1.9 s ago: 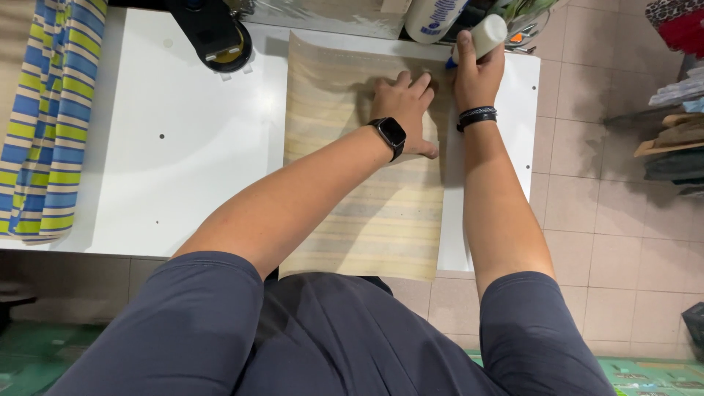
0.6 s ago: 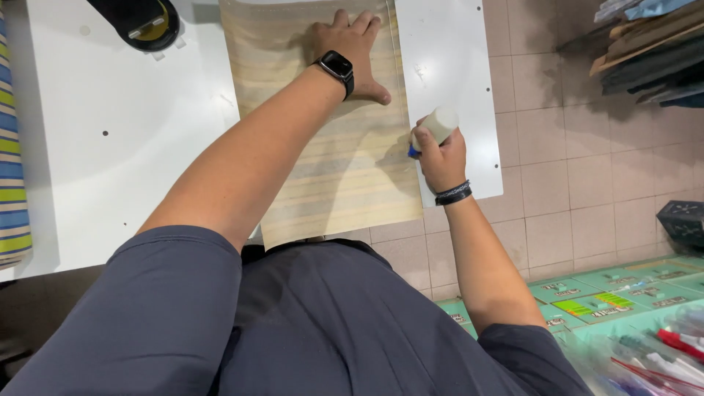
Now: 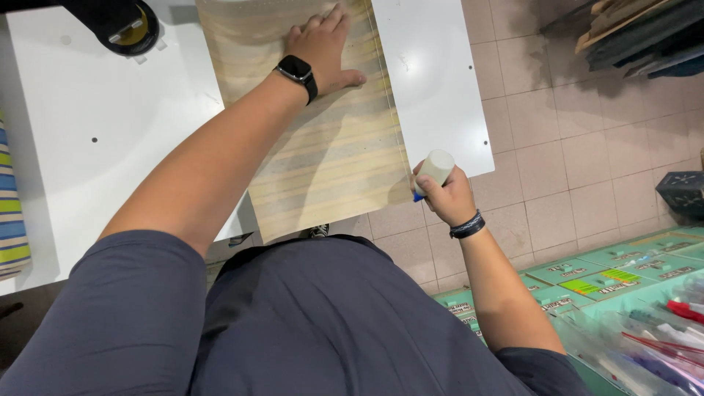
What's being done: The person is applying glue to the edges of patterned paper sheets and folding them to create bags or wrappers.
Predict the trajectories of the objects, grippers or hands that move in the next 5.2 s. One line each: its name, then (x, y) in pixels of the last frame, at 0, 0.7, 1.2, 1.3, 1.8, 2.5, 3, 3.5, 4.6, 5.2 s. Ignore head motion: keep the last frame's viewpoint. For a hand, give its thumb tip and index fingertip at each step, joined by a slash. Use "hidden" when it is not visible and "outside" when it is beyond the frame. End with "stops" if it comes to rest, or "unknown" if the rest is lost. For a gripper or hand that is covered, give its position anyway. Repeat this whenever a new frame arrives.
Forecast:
glue bottle with blue nozzle: (433, 173) (481, 91) (439, 102) stops
blue and green striped paper sheet: (313, 116) (306, 109) (279, 102) (284, 102) (287, 104) (287, 100) (287, 94) (280, 104) (286, 123) (303, 145)
left hand: (366, 79)/(347, 17) (258, 205)/(257, 198) (219, 152)/(218, 154) (219, 149)/(217, 153) (218, 156)/(193, 123) (295, 177)/(299, 126) (298, 183)/(299, 126) (266, 191)/(278, 132) (293, 202)/(294, 174) (279, 212)/(287, 167)
right hand: (420, 174)/(417, 176) (458, 113)/(465, 104) (338, 113)/(342, 87) (302, 160)/(300, 123) (277, 189)/(290, 147) (286, 197)/(286, 158) (297, 215)/(298, 174) (353, 197)/(376, 167) (318, 242)/(321, 230) (380, 186)/(387, 165)

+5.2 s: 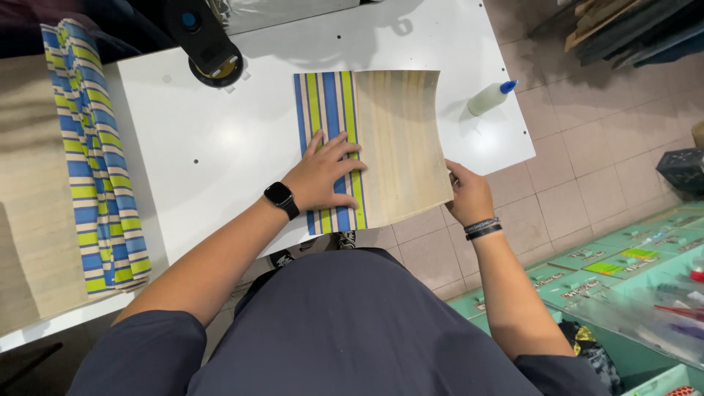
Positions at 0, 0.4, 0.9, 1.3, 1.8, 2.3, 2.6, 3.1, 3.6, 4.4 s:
blue and green striped paper sheet: (372, 148) (363, 137) (353, 123) (350, 124) (351, 122) (351, 122) (349, 120) stops
left hand: (361, 208)/(362, 168) (364, 185)/(361, 136) (362, 159)/(360, 130) (350, 153)/(354, 142) (368, 175)/(359, 142) (369, 194)/(362, 146) (370, 194)/(358, 148) (370, 194)/(359, 144) (370, 192)/(362, 135) (365, 149)/(355, 92)
right hand: (441, 178)/(444, 160) (427, 89)/(423, 78) (380, 107)/(390, 69) (361, 127)/(377, 86) (362, 129)/(375, 92) (365, 127)/(374, 93) (364, 163)/(372, 121) (369, 185)/(368, 142) stops

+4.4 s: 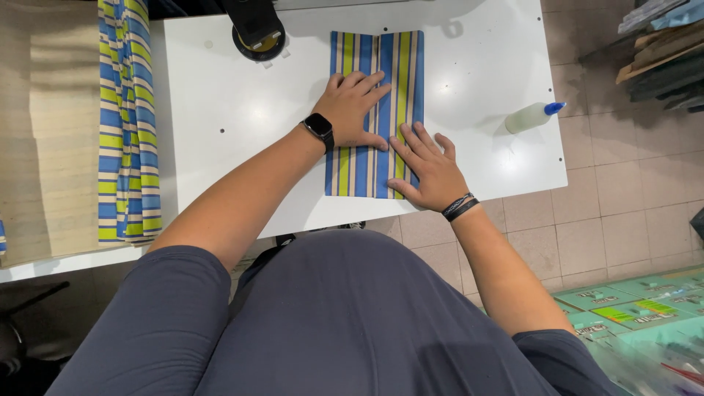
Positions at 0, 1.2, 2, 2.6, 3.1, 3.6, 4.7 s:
blue and green striped paper sheet: (375, 114) (375, 114) (375, 114) (379, 123) (381, 145) (376, 146) (392, 217)
left hand: (390, 146)/(391, 86) (387, 135)/(394, 51) (383, 139)/(396, 46) (391, 132)/(366, 61) (393, 126)/(404, 99) (377, 136)/(386, 85) (375, 170)/(387, 127)
right hand: (388, 182)/(392, 138) (392, 79)/(405, 48) (395, 164)/(401, 130) (416, 218)/(423, 203) (396, 131)/(407, 103) (425, 161)/(427, 130) (432, 259)/(434, 259)

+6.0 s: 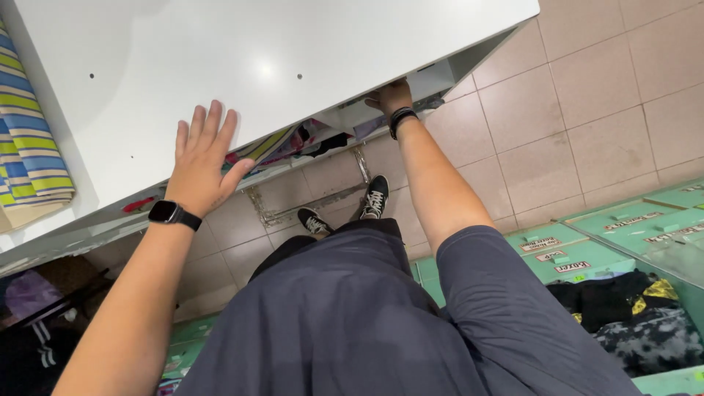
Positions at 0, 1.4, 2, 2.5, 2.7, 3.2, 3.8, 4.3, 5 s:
blue and green striped paper sheet: outside outside outside (182, 67) (191, 40) (190, 28) (232, 1) outside outside
left hand: (253, 161)/(233, 112) outside outside (238, 151)/(249, 143) (246, 147)/(251, 126) (251, 30)/(242, 1) outside outside outside
right hand: (375, 78)/(378, 74) (333, 223)/(345, 222) (276, 219)/(288, 208) (262, 210)/(271, 198) (274, 186)/(284, 176) outside outside outside outside

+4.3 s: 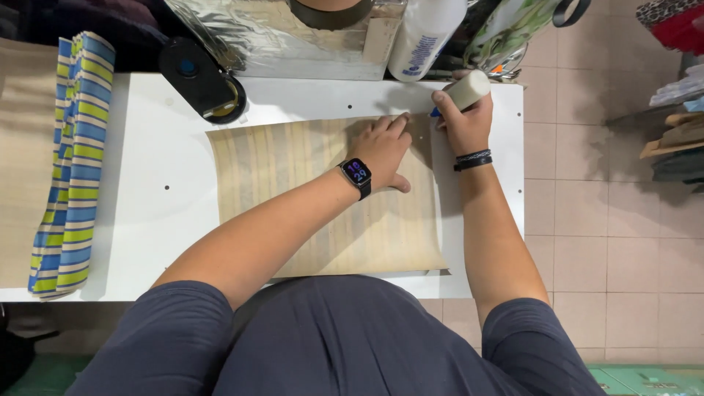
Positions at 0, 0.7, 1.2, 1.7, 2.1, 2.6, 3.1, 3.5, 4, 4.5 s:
glue bottle with blue nozzle: (463, 93) (459, 87) (452, 96) (453, 133) (454, 171) (457, 241) (505, 236) (502, 138) (437, 87) (441, 100)
blue and green striped paper sheet: (328, 198) (328, 198) (328, 198) (328, 198) (328, 198) (328, 198) (321, 199) (335, 200) (342, 197) (342, 197)
left hand: (408, 191)/(403, 146) (407, 193)/(409, 136) (407, 190)/(407, 136) (408, 190)/(411, 117) (408, 188)/(412, 114) (407, 189)/(410, 119) (387, 270)/(416, 220) (421, 180)/(423, 143) (422, 181)/(409, 134) (421, 188)/(407, 136)
right hand: (435, 92)/(454, 79) (441, 85)/(445, 89) (432, 95)/(441, 94) (433, 127)/(441, 131) (436, 164)/(443, 164) (436, 228)/(440, 231) (514, 223)/(494, 216) (494, 122)/(487, 123) (421, 75)/(432, 81) (425, 89)/(435, 98)

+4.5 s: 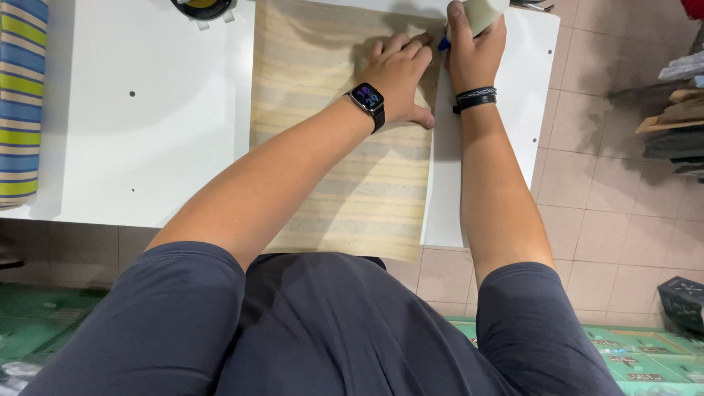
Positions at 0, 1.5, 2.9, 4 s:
glue bottle with blue nozzle: (477, 15) (461, 181) (511, 154) (485, 195)
left hand: (431, 129)/(424, 65) (426, 129)/(421, 61) (259, 179)/(255, 175) (307, 189)/(326, 145)
right hand: (457, 4)/(465, 19) (438, 181)/(439, 186) (465, 170)/(479, 150) (304, 199)/(327, 164)

